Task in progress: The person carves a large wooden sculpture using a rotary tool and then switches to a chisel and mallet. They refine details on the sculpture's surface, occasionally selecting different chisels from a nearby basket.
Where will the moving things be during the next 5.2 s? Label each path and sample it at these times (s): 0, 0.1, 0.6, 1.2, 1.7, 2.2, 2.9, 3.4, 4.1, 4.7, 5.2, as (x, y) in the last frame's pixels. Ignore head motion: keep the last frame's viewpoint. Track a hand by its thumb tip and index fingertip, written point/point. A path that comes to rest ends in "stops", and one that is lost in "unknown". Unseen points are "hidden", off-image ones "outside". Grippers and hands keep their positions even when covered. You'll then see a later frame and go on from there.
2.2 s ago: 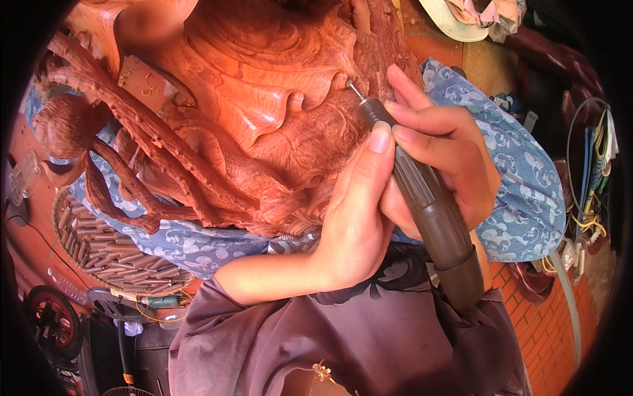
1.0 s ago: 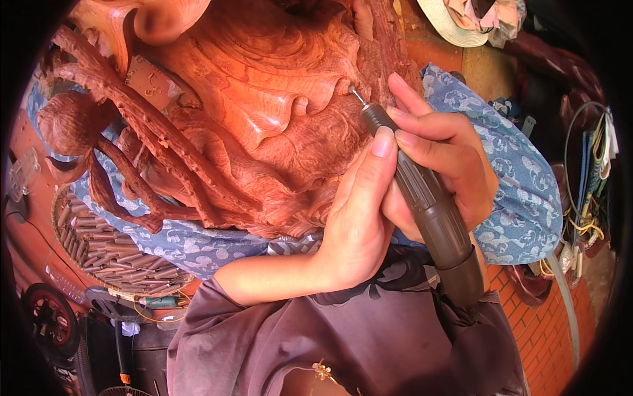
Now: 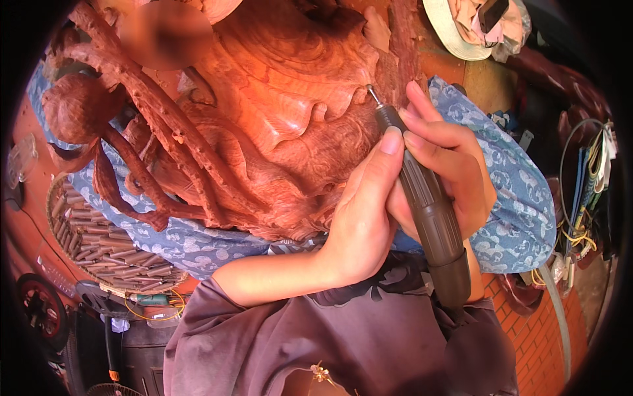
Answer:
dark handheld rotary carving tool: (429, 205) (426, 202) (430, 211) (431, 206) (431, 197) (439, 194) (451, 197) (450, 175) (469, 198) (446, 166) (459, 174)
left hand: (377, 138)/(422, 128) (368, 138)/(414, 126) (361, 148)/(409, 137) (385, 142)/(426, 133) (388, 127)/(433, 124) (389, 126)/(438, 120) (387, 122)/(438, 118) (389, 107)/(443, 102) (419, 152)/(472, 130) (387, 114)/(443, 106) (402, 121)/(457, 104)
right hand: (389, 164)/(408, 133) (383, 162)/(406, 131) (388, 178)/(413, 141) (396, 168)/(415, 138) (385, 164)/(419, 127) (404, 152)/(420, 121) (402, 141)/(410, 118) (404, 133)/(404, 96) (407, 173)/(434, 129) (395, 137)/(406, 101) (389, 150)/(415, 109)

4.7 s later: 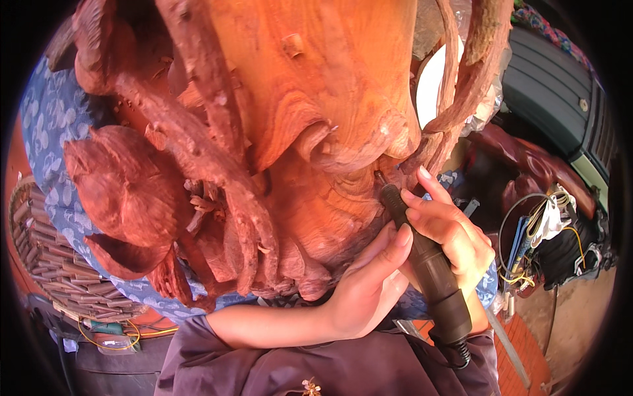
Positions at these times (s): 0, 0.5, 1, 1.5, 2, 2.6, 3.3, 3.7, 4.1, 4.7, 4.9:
dark handheld rotary carving tool: (428, 261) (438, 270) (440, 269) (442, 269) (443, 269) (444, 268) (448, 264) (446, 267) (448, 279) (432, 272) (425, 267)
left hand: (401, 228)/(427, 209) (410, 234)/(439, 215) (414, 234)/(442, 214) (416, 237)/(440, 215) (416, 232)/(444, 214) (418, 232)/(448, 216) (417, 233)/(452, 219) (416, 230)/(455, 214) (427, 253)/(444, 226) (411, 240)/(427, 211) (400, 233)/(421, 205)
right hand: (400, 241)/(412, 217) (398, 252)/(419, 227) (397, 250)/(425, 229) (396, 254)/(425, 230) (395, 251)/(426, 229) (396, 252)/(427, 229) (401, 245)/(431, 223) (401, 246)/(428, 226) (406, 260)/(431, 244) (405, 259)/(420, 233) (405, 254)/(415, 226)

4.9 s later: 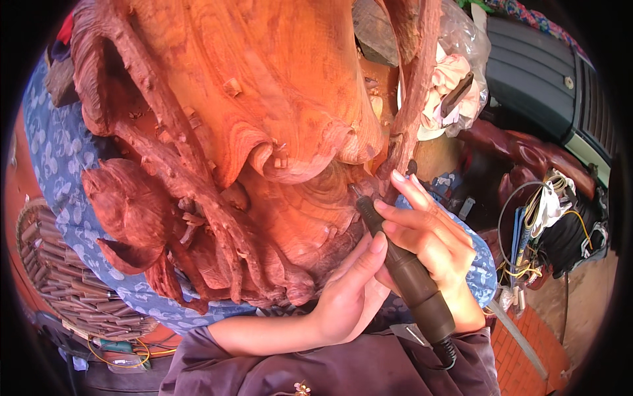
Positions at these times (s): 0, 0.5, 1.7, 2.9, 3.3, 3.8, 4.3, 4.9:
dark handheld rotary carving tool: (405, 268) (403, 258) (410, 250) (408, 252) (404, 247) (412, 259) (412, 256) (412, 276)
left hand: (376, 237)/(401, 209) (370, 225)/(399, 204) (390, 236)/(399, 210) (372, 212)/(402, 205) (365, 209)/(402, 200) (374, 226)/(402, 220) (373, 218)/(407, 211) (380, 248)/(408, 221)
right hand: (383, 257)/(390, 229) (372, 247)/(385, 218) (371, 236)/(386, 209) (377, 234)/(389, 211) (370, 231)/(386, 203) (377, 239)/(389, 216) (382, 236)/(391, 215) (380, 262)/(392, 238)

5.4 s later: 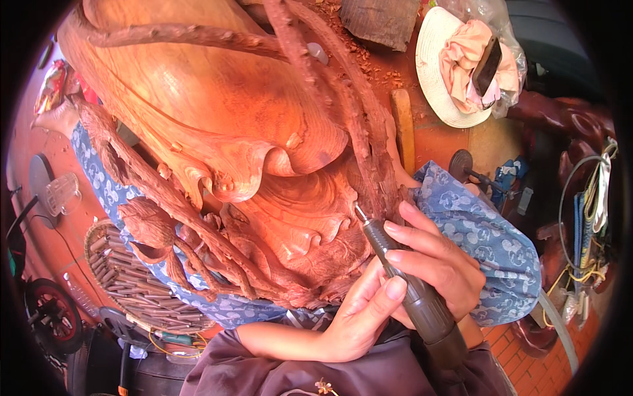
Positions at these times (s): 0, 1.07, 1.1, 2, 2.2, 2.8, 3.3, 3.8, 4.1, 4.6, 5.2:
dark handheld rotary carving tool: (416, 292) (403, 282) (404, 282) (394, 263) (389, 258) (391, 264) (394, 268) (394, 267) (393, 273) (386, 267) (386, 280)
left hand: (391, 284)/(411, 241) (366, 249)/(406, 229) (366, 249)/(406, 229) (354, 228)/(398, 213) (350, 226)/(392, 206) (353, 225)/(400, 211) (356, 230)/(403, 215) (355, 229)/(402, 211) (357, 237)/(401, 227) (350, 232)/(390, 224) (346, 248)/(386, 225)
right hand: (384, 280)/(396, 253) (364, 265)/(378, 238) (364, 265)/(377, 237) (355, 248)/(371, 216) (352, 243)/(367, 210) (351, 245)/(371, 221) (356, 249)/(371, 223) (358, 244)/(371, 220) (359, 246)/(372, 226) (367, 239)/(369, 217) (362, 243)/(361, 227)

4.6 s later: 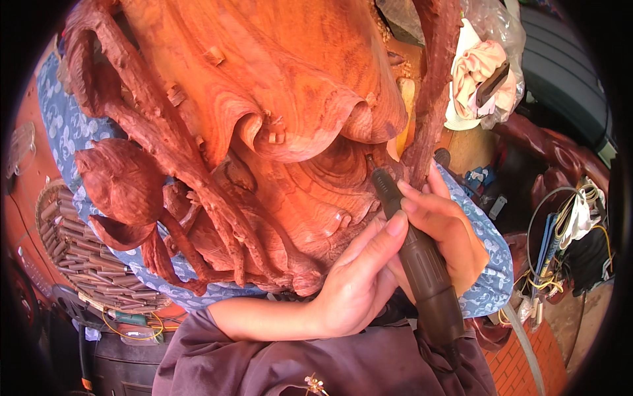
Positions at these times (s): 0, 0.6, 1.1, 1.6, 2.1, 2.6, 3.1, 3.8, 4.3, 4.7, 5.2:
dark handheld rotary carving tool: (420, 256) (410, 268) (397, 263) (408, 272) (406, 256) (417, 263) (417, 250) (421, 250) (423, 250) (427, 270) (422, 267)
left hand: (387, 216)/(424, 212) (368, 232)/(401, 212) (348, 224)/(392, 206) (348, 243)/(402, 223) (369, 220)/(404, 210) (381, 234)/(419, 216) (382, 215)/(427, 196) (387, 213)/(428, 194) (392, 210)/(431, 194) (400, 233)/(433, 215) (403, 238)/(415, 210)
right hand: (399, 226)/(406, 203) (391, 229)/(396, 212) (385, 224)/(389, 209) (390, 238)/(395, 222) (390, 225)/(394, 203) (396, 229)/(403, 218) (383, 228)/(404, 200) (380, 227)/(403, 205) (382, 226)/(406, 206) (385, 246)/(412, 230) (391, 235)/(406, 207)

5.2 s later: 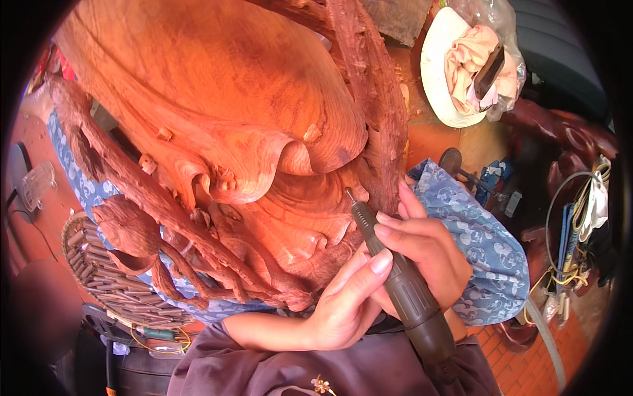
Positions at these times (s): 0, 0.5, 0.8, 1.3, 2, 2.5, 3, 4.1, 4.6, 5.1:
dark handheld rotary carving tool: (405, 283) (397, 288) (397, 287) (404, 287) (404, 281) (408, 279) (409, 277) (414, 273) (422, 277) (423, 287)
left hand: (379, 256)/(404, 223) (366, 262)/(399, 239) (367, 258)/(401, 240) (364, 266)/(407, 247) (367, 246)/(413, 224) (371, 248)/(419, 227) (371, 246)/(418, 220) (378, 237)/(424, 211) (390, 242)/(432, 222) (391, 254)/(433, 221)
right hand: (369, 253)/(382, 225) (366, 256)/(367, 231) (370, 252)/(368, 228) (370, 252)/(369, 230) (365, 258)/(374, 222) (366, 257)/(377, 215) (370, 260)/(373, 216) (363, 255)/(382, 211) (368, 259)/(386, 217) (384, 260)/(390, 230)

